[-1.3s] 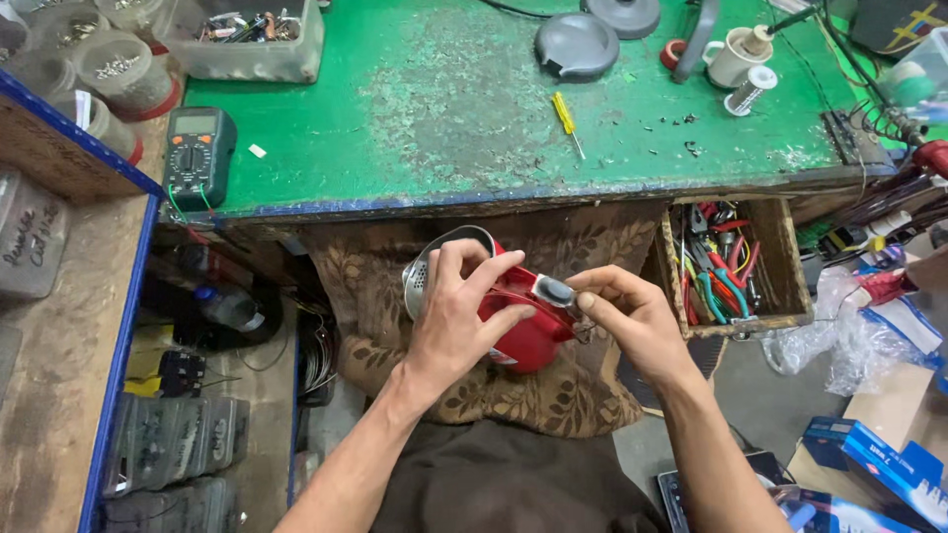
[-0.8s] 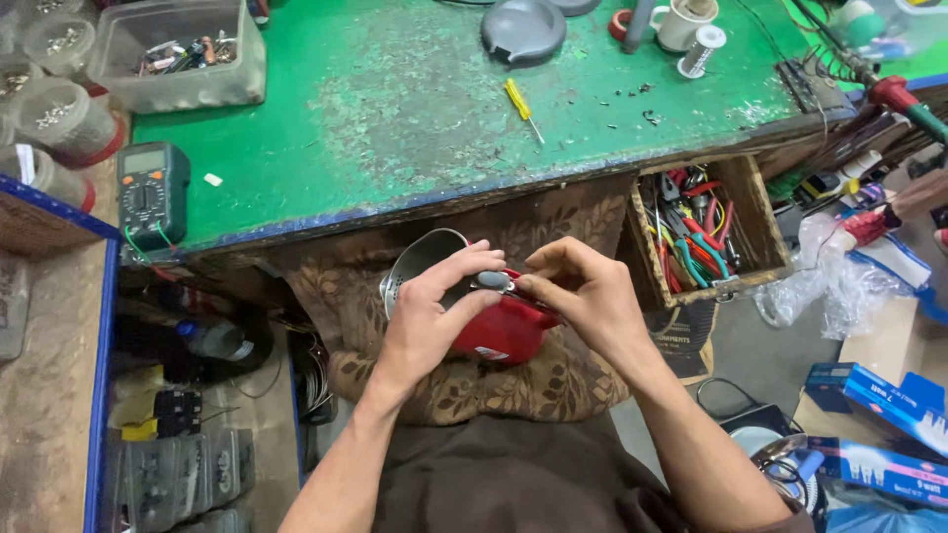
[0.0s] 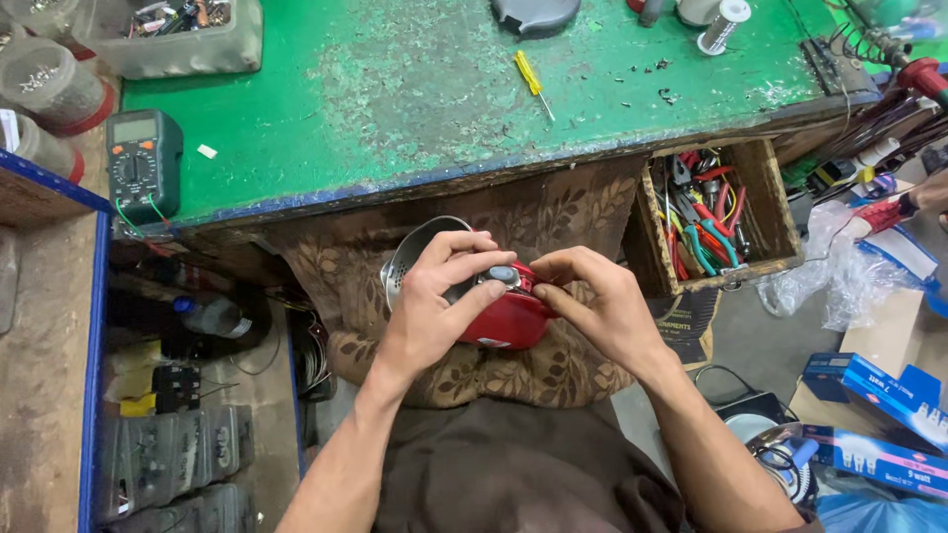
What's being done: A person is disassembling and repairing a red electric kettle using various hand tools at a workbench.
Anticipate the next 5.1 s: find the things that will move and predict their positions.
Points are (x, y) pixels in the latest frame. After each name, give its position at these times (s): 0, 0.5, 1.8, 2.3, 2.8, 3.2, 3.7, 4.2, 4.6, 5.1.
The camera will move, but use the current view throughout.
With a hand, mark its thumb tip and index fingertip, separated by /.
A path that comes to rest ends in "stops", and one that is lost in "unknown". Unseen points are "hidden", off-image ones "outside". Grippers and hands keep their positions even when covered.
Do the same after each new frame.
red electric kettle: (471, 290) (471, 290) (462, 302) (464, 302) (476, 284) (487, 285) (500, 284) (492, 276) (485, 278) (482, 279)
grey kettle switch: (502, 274) (501, 284) (506, 282) (508, 284) (533, 274) (553, 289) (574, 300) (555, 282) (532, 278) (520, 278)
left hand: (502, 283)/(508, 255) (494, 291)/(505, 262) (492, 285)/(506, 267) (495, 283)/(504, 274) (522, 311)/(514, 247) (536, 315)/(516, 298) (542, 318)/(553, 310) (530, 305)/(542, 287) (508, 301)/(519, 286) (497, 304)/(506, 289)
right hand: (537, 289)/(533, 268) (539, 294)/(523, 290) (535, 298)/(523, 291) (537, 302)/(521, 282) (537, 303)/(543, 264) (557, 320)/(565, 275) (579, 330)/(590, 305) (572, 315)/(586, 276) (557, 309)/(567, 275) (548, 309)/(555, 279)

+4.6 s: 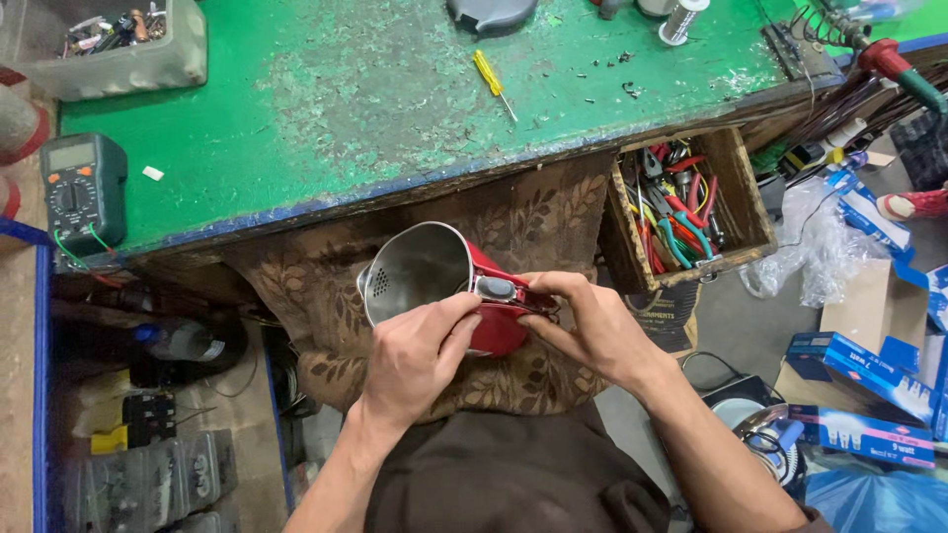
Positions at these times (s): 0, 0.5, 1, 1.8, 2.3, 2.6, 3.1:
grey kettle switch: (496, 289) (484, 289) (496, 284) (496, 280) (513, 281) (529, 286) (520, 293)
left hand: (472, 315)/(482, 299) (461, 318)/(469, 302) (477, 313)/(470, 286) (477, 310)/(468, 283) (492, 311)/(482, 284) (504, 314)/(495, 290) (502, 326)/(474, 315)
right hand: (525, 318)/(533, 283) (517, 318)/(520, 288) (518, 311)/(503, 284) (519, 307)/(511, 272) (526, 317)/(528, 252) (540, 322)/(540, 253) (540, 328)/(537, 292)

